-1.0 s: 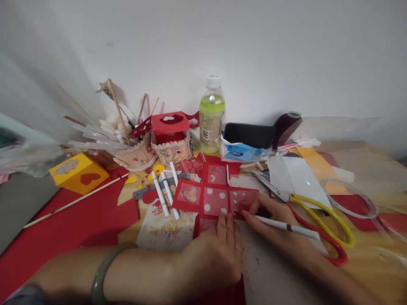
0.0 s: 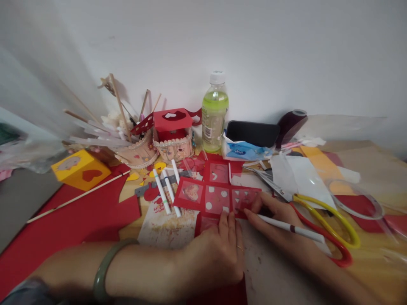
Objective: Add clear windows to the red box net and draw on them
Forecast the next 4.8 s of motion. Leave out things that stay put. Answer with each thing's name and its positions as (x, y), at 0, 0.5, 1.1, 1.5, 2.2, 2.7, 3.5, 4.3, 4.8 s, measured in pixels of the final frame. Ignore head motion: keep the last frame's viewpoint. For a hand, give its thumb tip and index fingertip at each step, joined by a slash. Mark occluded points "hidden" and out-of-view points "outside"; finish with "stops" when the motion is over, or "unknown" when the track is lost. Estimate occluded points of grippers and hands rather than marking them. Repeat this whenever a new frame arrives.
white marker with brown band: (288, 227) (287, 227) (292, 231) (291, 229) (290, 229) (291, 227) (361, 209) (310, 207) (303, 209)
left hand: (237, 245)/(241, 224) (237, 244)/(241, 224) (238, 244)/(242, 224) (237, 244)/(241, 224) (238, 245)/(241, 224) (238, 244)/(242, 224) (239, 246)/(241, 226) (243, 189)/(249, 194) (248, 194)/(246, 192)
right hand: (247, 207)/(258, 219) (247, 208)/(257, 219) (248, 211)/(261, 222) (249, 209)/(260, 221) (247, 209)/(259, 220) (250, 208)/(260, 220) (292, 179)/(306, 197) (272, 192)/(285, 202) (266, 193)/(276, 202)

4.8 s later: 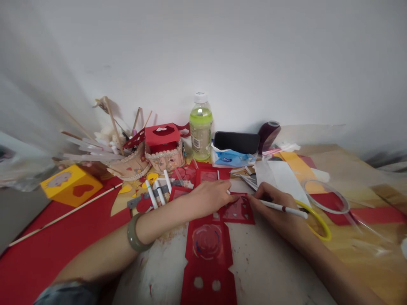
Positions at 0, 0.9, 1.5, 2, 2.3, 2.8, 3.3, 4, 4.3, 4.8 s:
white marker with brown band: (280, 208) (282, 209) (283, 210) (281, 209) (282, 210) (281, 210) (296, 204) (308, 198) (298, 202) (298, 198)
small white marker cap: (228, 191) (229, 192) (228, 192) (228, 192) (228, 193) (228, 192) (227, 192) (223, 181) (223, 189) (223, 178)
left hand: (234, 198)/(233, 196) (236, 198)/(233, 198) (234, 199)/(233, 198) (232, 199)/(232, 198) (232, 200)/(233, 198) (234, 200)/(233, 198) (231, 198)/(238, 198) (224, 182)/(229, 183) (220, 190)/(229, 195) (218, 187)/(234, 183)
right hand: (249, 196)/(258, 204) (251, 197)/(260, 206) (251, 197)/(260, 205) (250, 196)/(259, 204) (251, 197)/(260, 205) (250, 197)/(259, 205) (259, 189)/(269, 200) (272, 179)/(279, 192) (264, 184)/(272, 200) (272, 179)/(268, 187)

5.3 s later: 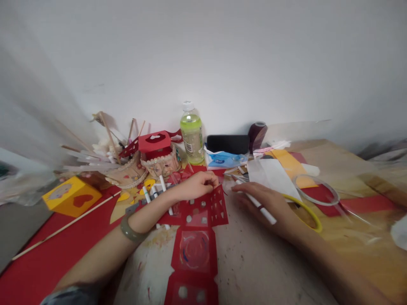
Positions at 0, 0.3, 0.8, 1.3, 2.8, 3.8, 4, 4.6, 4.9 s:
white marker with brown band: (256, 202) (241, 202) (263, 190) (267, 184) (263, 195) (264, 193) (263, 193) (266, 192) (270, 190)
left hand: (209, 187)/(213, 191) (211, 191)/(216, 195) (221, 200)/(223, 201) (225, 198)/(228, 198) (225, 197)/(235, 204) stops
right hand: (242, 198)/(233, 193) (245, 199)/(228, 190) (248, 184)/(238, 178) (247, 183)/(249, 196) (245, 198)/(249, 204) (245, 196)/(249, 201) (245, 197)/(250, 202) (245, 196)/(250, 202) (246, 194)/(253, 199)

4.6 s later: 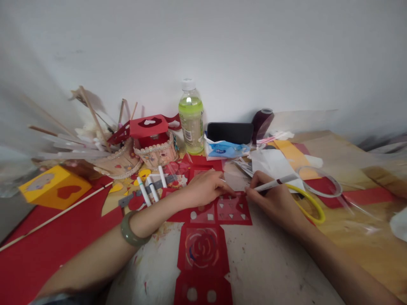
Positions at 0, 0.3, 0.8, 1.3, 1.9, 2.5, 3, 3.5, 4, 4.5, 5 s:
white marker with brown band: (272, 184) (277, 181) (330, 175) (316, 200) (311, 214) (300, 219) hidden hidden (204, 159) (203, 150) (117, 142)
small white marker cap: hidden hidden (209, 167) (225, 186) (231, 195) (209, 214) hidden hidden hidden hidden hidden
left hand: (226, 190)/(237, 195) (227, 190)/(236, 196) (216, 172)/(217, 165) (228, 191)/(231, 183) (235, 201)/(241, 193) (220, 223)/(247, 196) unknown
right hand: (248, 188)/(254, 194) (250, 185)/(257, 191) (298, 158)/(291, 164) (286, 179)/(293, 202) (272, 203)/(280, 216) (274, 219)/(263, 207) unknown

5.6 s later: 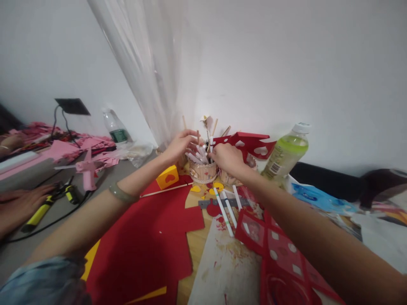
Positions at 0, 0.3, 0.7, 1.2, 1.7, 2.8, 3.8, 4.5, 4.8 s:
white marker with red band: hidden hidden hidden (208, 153) (230, 97) hidden (403, 298) (395, 297) (396, 298)
left hand: (195, 142)/(202, 138) (195, 152)/(206, 156) (200, 152)/(204, 157) (204, 150)/(210, 156) (216, 88)/(215, 89) (304, 263)/(283, 260) (292, 273)/(297, 266) stops
right hand: (210, 158)/(213, 153) (213, 163)/(216, 160) (232, 177)/(232, 186) (242, 190)/(244, 201) (259, 203)/(252, 205) outside (339, 263)/(353, 278) (337, 264)/(349, 279) (337, 264)/(346, 277)

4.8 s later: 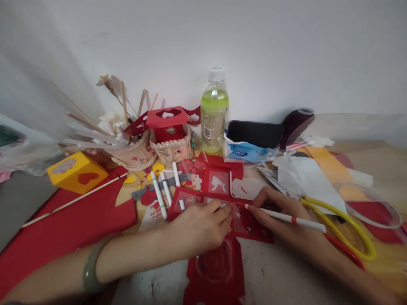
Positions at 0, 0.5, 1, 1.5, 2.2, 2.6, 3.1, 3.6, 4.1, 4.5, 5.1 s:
white marker with red band: (287, 219) (291, 221) (291, 222) (288, 222) (293, 223) (293, 224) (291, 222) (293, 224) (294, 225) (294, 222) (313, 221)
right hand: (252, 206)/(258, 215) (253, 207)/(261, 217) (254, 207)/(261, 217) (252, 207)/(257, 216) (256, 208)/(262, 216) (255, 212)/(263, 220) (255, 208)/(262, 218) (255, 208)/(263, 218) (256, 210)/(263, 220) (255, 206)/(262, 217) (262, 200)/(272, 210)

